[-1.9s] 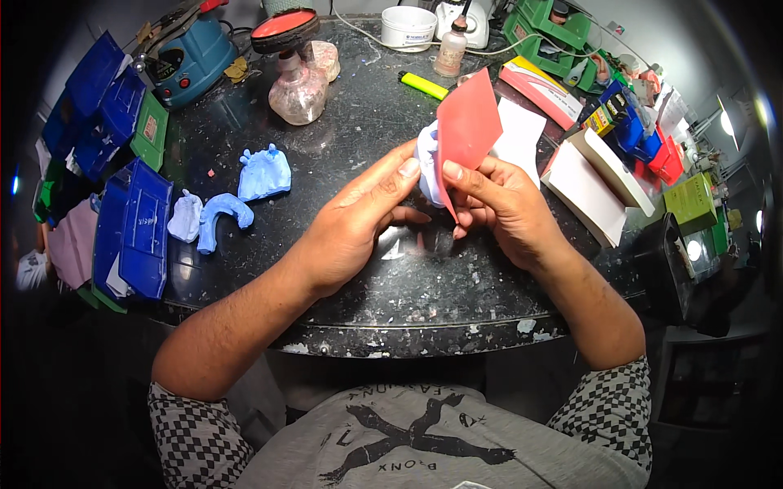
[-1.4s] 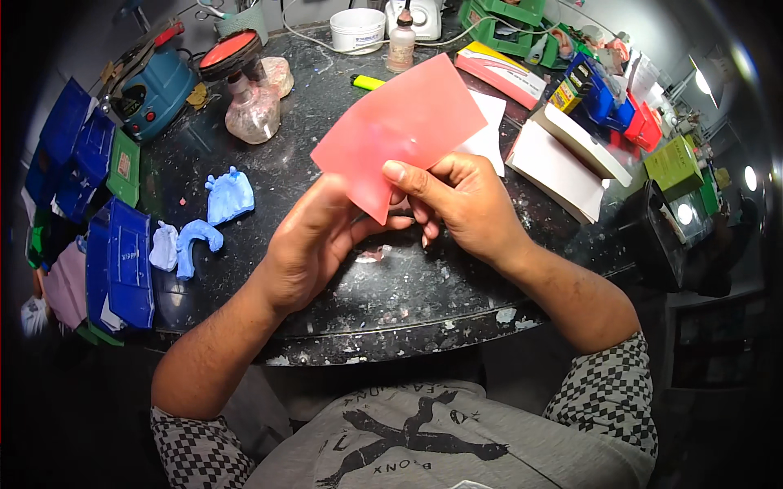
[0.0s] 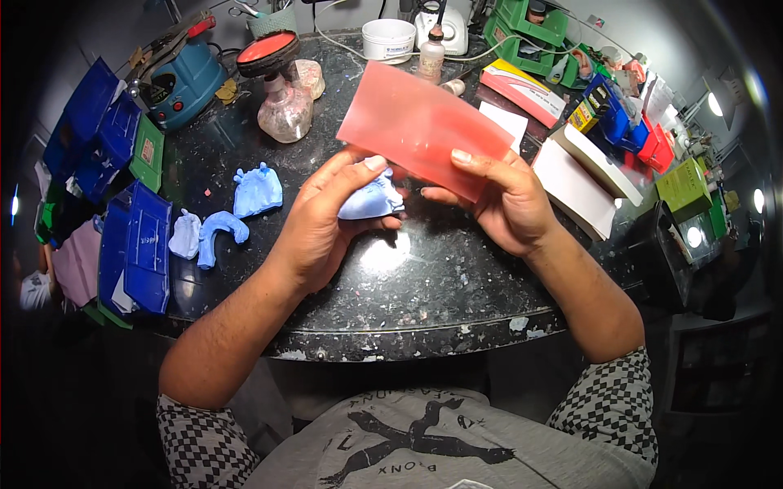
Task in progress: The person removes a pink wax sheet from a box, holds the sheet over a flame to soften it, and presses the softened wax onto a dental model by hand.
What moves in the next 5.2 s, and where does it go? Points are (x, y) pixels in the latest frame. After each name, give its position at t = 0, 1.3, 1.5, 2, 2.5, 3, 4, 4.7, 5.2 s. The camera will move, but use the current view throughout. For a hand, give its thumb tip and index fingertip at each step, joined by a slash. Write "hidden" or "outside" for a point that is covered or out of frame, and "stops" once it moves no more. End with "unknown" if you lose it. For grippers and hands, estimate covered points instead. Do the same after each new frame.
pink wax sheet: (423, 131) (445, 123) (452, 124) (467, 129) (439, 172) (446, 227) (426, 216) (427, 121) (416, 149)
pale blue dental model: (371, 197) (367, 196) (361, 189) (350, 179) (354, 192) (371, 215) (343, 199) (335, 171) (342, 185)
left hand: (367, 156)/(391, 156) (333, 154)/(394, 155) (332, 150)/(388, 147) (335, 140)/(378, 147) (358, 140)/(386, 157) (401, 166)/(418, 188) (372, 147)/(402, 167) (311, 125)/(360, 142) (333, 130)/(359, 143)
right hand: (468, 150)/(444, 121) (496, 128)/(467, 118) (510, 119)/(473, 117) (512, 127)/(481, 106) (498, 176)/(435, 170) (474, 173)/(438, 195) (468, 214)/(432, 204) (485, 125)/(470, 108) (480, 129)/(459, 126)

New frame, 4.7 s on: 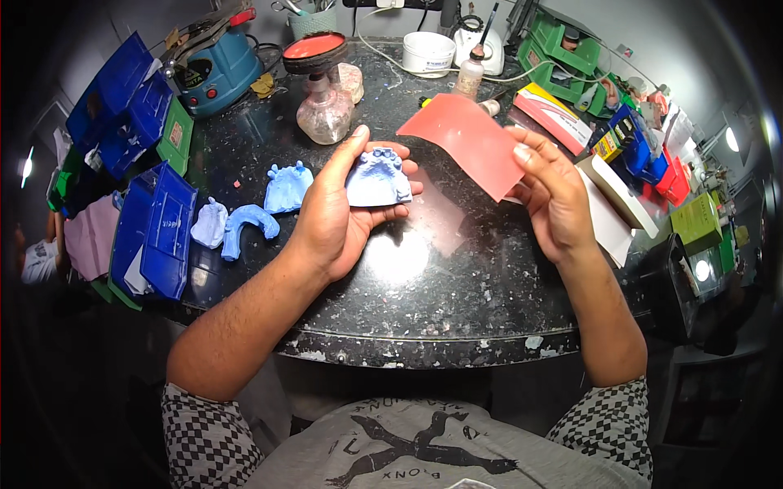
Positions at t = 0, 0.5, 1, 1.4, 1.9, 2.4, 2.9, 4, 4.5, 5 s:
pink wax sheet: (466, 139) (456, 166) (457, 168) (453, 168) (503, 128) (440, 174) (213, 257) (334, 56) (350, 54) (367, 53)
pale blue dental model: (378, 178) (382, 193) (388, 198) (388, 197) (429, 204) (416, 219) stops
glass spirit lamp: (324, 114) (324, 114) (324, 114) (324, 114) (324, 114) (324, 114) (324, 114) (430, 111) (424, 120) (423, 122)
left hand: (355, 130)/(400, 152) (379, 138)/(400, 153) (400, 150)/(408, 156) (401, 149)/(411, 165) (436, 193)/(429, 177) (414, 199)/(401, 132) (164, 275)/(181, 235) (261, 112)/(252, 91) unknown
right hand: (522, 149)/(508, 130) (517, 152)/(496, 147) (516, 155)/(496, 143) (485, 208)/(471, 156) (525, 145)/(522, 126) (507, 178)/(487, 146) (341, 127)/(370, 122) (399, 156)/(438, 84) (392, 157)/(429, 89) (390, 165)/(428, 90)

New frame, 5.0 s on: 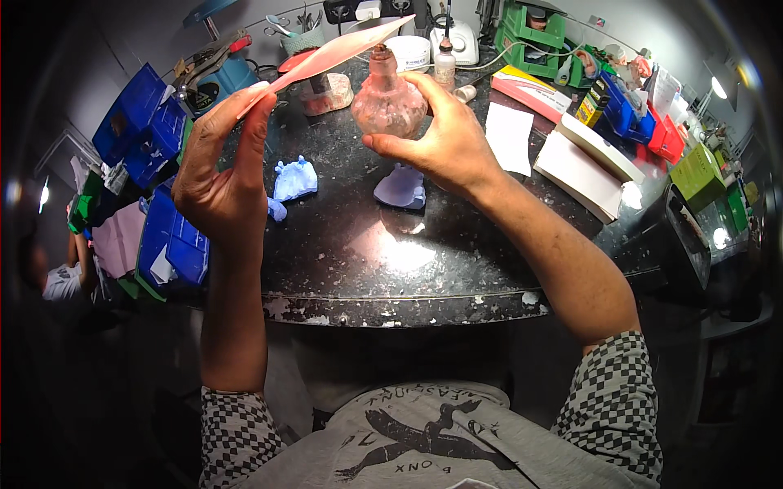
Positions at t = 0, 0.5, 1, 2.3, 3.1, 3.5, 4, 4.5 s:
pink wax sheet: (329, 56) (335, 58) (345, 52) hidden (345, 42) (354, 45) (356, 50) (363, 44)
glass spirit lamp: (389, 104) (380, 110) (373, 120) (393, 103) (375, 121) stops
left hand: (266, 107)/(257, 91) (275, 105)/(266, 88) (280, 100)/(273, 80) unknown
right hand: (370, 144)/(396, 81) (366, 155)/(395, 82) (362, 163)/(384, 92) (375, 142)/(403, 87) (363, 162)/(387, 99) (360, 167)/(382, 102) stops

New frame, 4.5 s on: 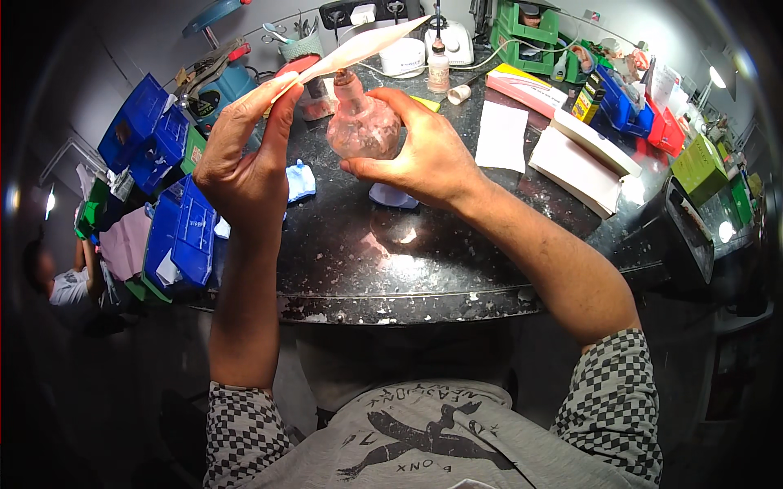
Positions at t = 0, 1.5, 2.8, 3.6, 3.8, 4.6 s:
pink wax sheet: (350, 51) (329, 50) hidden (327, 51) (319, 54) (315, 44)
glass spirit lamp: (363, 126) (388, 108) (366, 124) (373, 119) (378, 111) (382, 113)
left hand: (293, 96)/(283, 78) (261, 107)/(251, 88) unknown
right hand: (353, 170)/(374, 101) (371, 144)/(396, 92) (350, 165)/(380, 100) (354, 156)/(389, 98) (358, 148)/(388, 93) (363, 147)/(393, 98)

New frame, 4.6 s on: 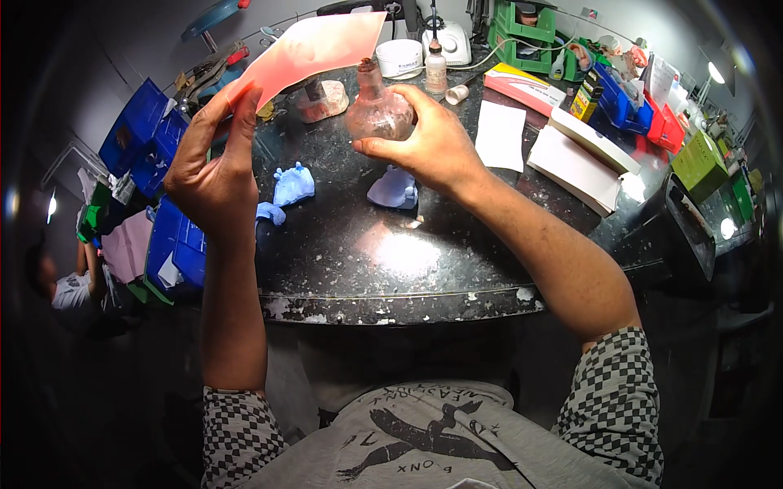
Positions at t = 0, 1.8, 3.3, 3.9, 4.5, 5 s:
pink wax sheet: (311, 48) (191, 62) (343, 138) (346, 162) (295, 160) (268, 187)
glass spirit lamp: (379, 115) (380, 122) hidden (313, 118) stops
left hand: (251, 98)/(241, 81) (160, 124)/(150, 113) (280, 147)/(282, 131) (301, 168)/(309, 149) (279, 186)/(291, 163) (227, 206)/(254, 193)
right hand: (361, 149)/(390, 99) (363, 155)/(386, 107) (433, 144)/(399, 127) (434, 154)/(395, 131) (310, 155)/(306, 130) (302, 167)/(307, 154)

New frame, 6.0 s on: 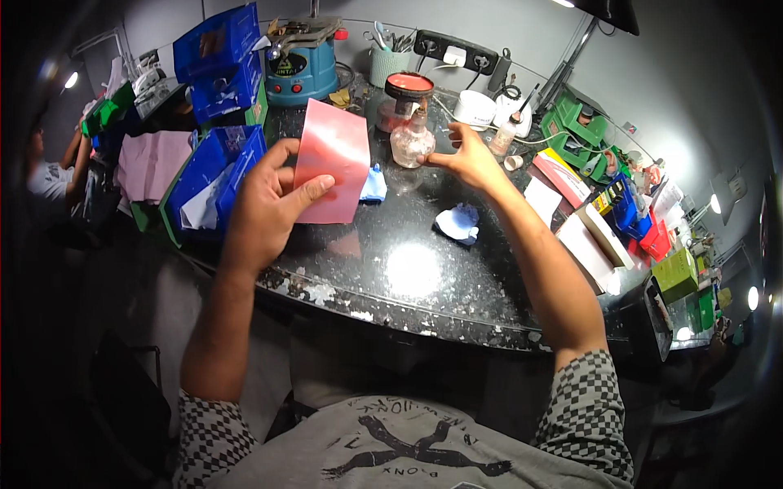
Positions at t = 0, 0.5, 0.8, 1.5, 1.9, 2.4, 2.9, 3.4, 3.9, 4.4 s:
pink wax sheet: (332, 163) (336, 151) (356, 142) (469, 122) (467, 94) (468, 95) (455, 114) (446, 121) (458, 119) (459, 113)
glass spirit lamp: (412, 142) (411, 149) (431, 166) stops
left hand: (327, 178)/(320, 154) (318, 165)/(329, 139) (342, 139)/(353, 112) (460, 85)/(461, 79) (420, 115)/(417, 95) (404, 102)/(410, 88) (399, 121)/(414, 103) (397, 128)/(404, 115) (405, 130)/(413, 115) (394, 122)/(406, 107)
right hand: (416, 158)/(449, 125) (399, 172)/(419, 139) (418, 189)/(435, 151) (522, 117)/(494, 120) (505, 103)/(484, 105) (502, 123)/(486, 95) (484, 122)/(483, 108) (478, 127)/(474, 116) (489, 122)/(486, 111) (493, 117)/(492, 106)

